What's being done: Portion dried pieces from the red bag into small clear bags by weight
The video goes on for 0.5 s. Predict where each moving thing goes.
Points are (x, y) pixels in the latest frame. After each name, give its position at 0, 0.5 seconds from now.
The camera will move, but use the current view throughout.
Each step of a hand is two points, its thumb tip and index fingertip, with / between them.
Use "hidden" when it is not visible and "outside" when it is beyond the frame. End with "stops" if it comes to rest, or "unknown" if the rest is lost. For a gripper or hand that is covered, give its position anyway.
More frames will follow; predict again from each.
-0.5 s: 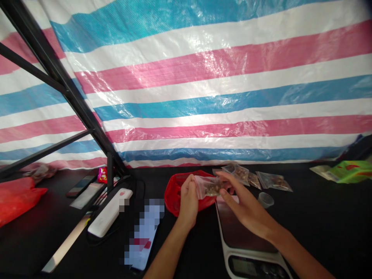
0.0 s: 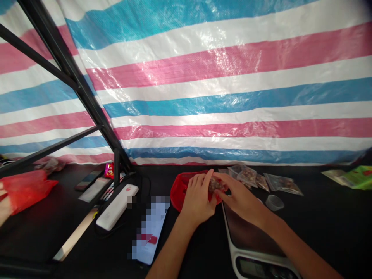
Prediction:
right hand: (216, 190)/(209, 175) (221, 188)/(218, 190)

